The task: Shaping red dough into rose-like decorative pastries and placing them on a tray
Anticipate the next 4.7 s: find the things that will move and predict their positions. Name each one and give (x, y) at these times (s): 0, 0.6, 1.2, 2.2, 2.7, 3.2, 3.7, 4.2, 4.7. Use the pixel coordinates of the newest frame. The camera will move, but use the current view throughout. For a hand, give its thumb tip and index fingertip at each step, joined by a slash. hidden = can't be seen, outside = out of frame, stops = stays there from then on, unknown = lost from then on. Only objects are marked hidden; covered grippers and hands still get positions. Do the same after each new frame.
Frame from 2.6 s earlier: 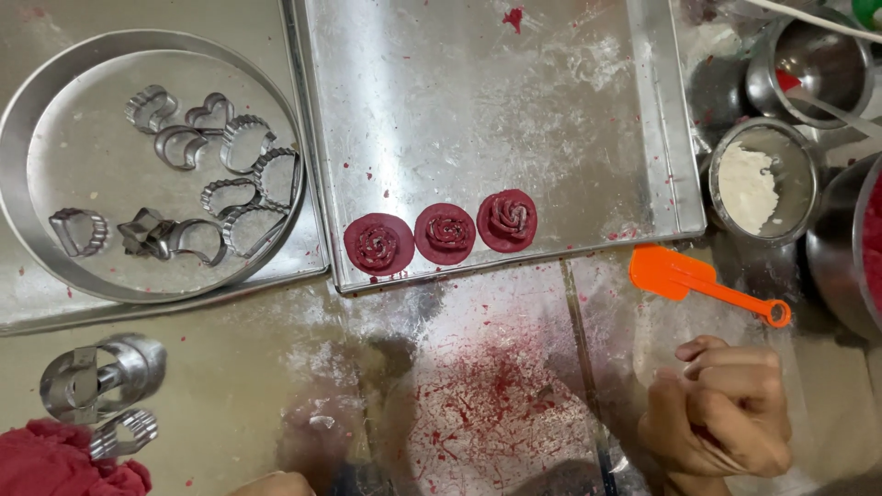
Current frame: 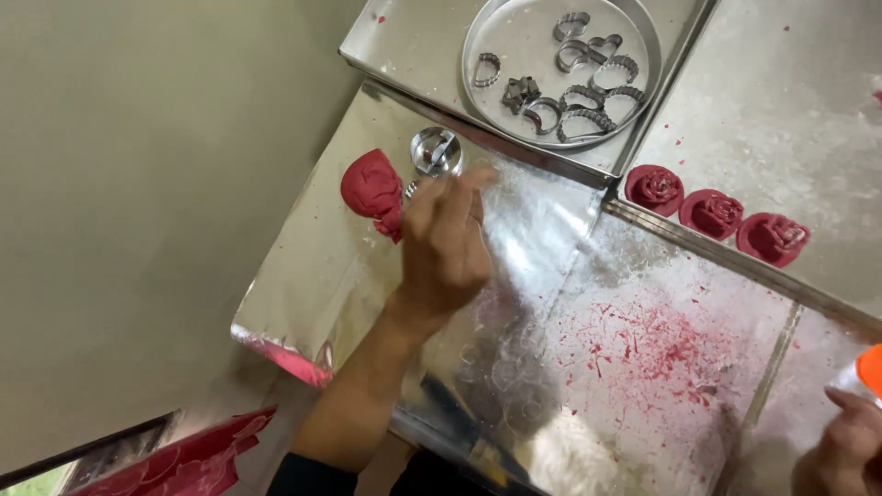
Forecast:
large red dough lump: (369, 183) (372, 176) (460, 229) (648, 394) (621, 385) (595, 321) (368, 176) (372, 184) (370, 190)
palm-sized red dough piece: hidden hidden hidden hidden (675, 419) (734, 402) (681, 358) (616, 330) (793, 372)
left hand: (469, 204)/(498, 186) (383, 167)/(355, 136) (455, 260)/(419, 142) (671, 446)/(670, 417) (653, 412)/(646, 413) (620, 325)/(619, 327) (396, 173)/(375, 175) (393, 189)/(367, 162) (423, 232)/(396, 220)
right hand: (860, 401)/(823, 382) (794, 360)/(796, 334) (715, 352)/(720, 336) (637, 427)/(649, 402) (679, 393)/(651, 435) (743, 377)/(698, 364) (647, 359)/(671, 327) (593, 348)/(604, 319) (838, 358)/(772, 336)

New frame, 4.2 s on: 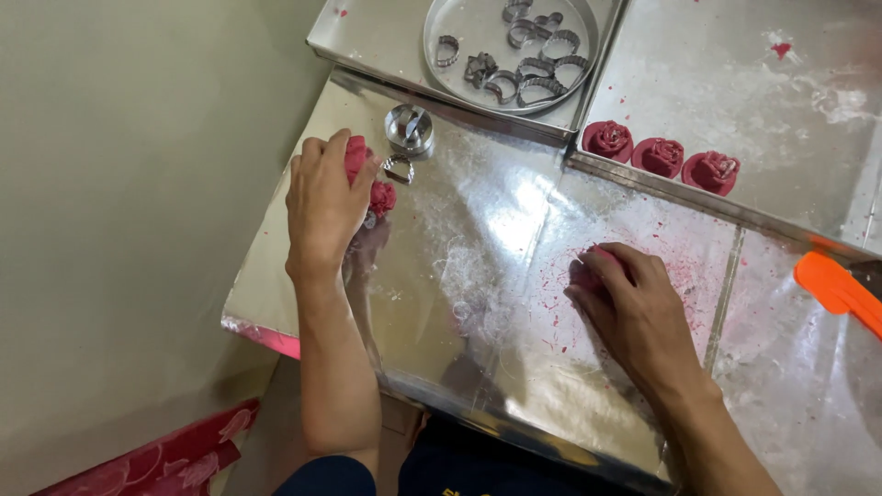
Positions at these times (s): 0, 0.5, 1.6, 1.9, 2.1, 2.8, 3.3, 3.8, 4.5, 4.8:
palm-sized red dough piece: (593, 265) (743, 272) (672, 294) (672, 296) (674, 298) (689, 297) (687, 311) (682, 303) (690, 307) (723, 291)
small crumpled red dough scrap: (380, 198) (380, 198) (380, 198) (380, 198) (380, 198) (380, 198) (370, 236) (470, 239) (642, 295) (707, 316)
left hand: (376, 158)/(347, 137) (406, 201)/(379, 192) (389, 197)/(371, 168) (388, 197)/(372, 171) (392, 196)/(358, 167) (360, 195)/(353, 187) (373, 252)/(377, 208) (484, 258)/(500, 229) (751, 347)/(771, 289) (763, 290)/(761, 262)
right hand: (574, 285)/(581, 256) (777, 253)/(723, 246) (709, 252)/(651, 252) (711, 254)/(651, 262) (711, 256)/(651, 264) (719, 255)/(669, 267) (721, 266)/(663, 279) (721, 266)/(653, 263) (733, 262)/(678, 269) (772, 263)/(714, 251)

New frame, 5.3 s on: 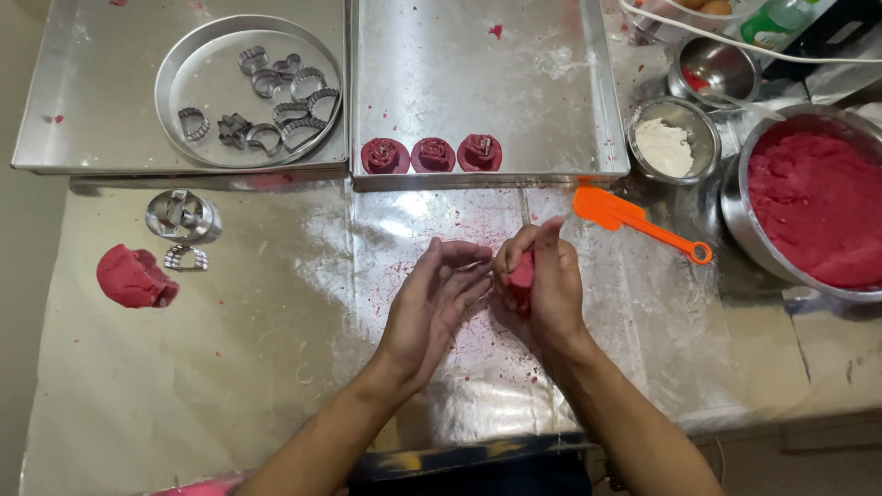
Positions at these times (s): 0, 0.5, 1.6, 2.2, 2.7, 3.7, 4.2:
palm-sized red dough piece: (521, 276) (426, 284) (508, 277) (437, 281) (420, 303) (408, 256) (365, 264)
left hand: (436, 243)/(482, 246) (402, 214)/(452, 249) (376, 240)/(446, 251) (397, 218)/(456, 238) (363, 240)/(450, 300) (373, 209)/(426, 229) (312, 209)/(385, 246)
right hand: (560, 217)/(511, 266) (479, 351)/(450, 251) (519, 212)/(492, 262) (600, 236)/(492, 204) (521, 219)/(457, 240) (599, 229)/(492, 206) (459, 273)/(454, 267)

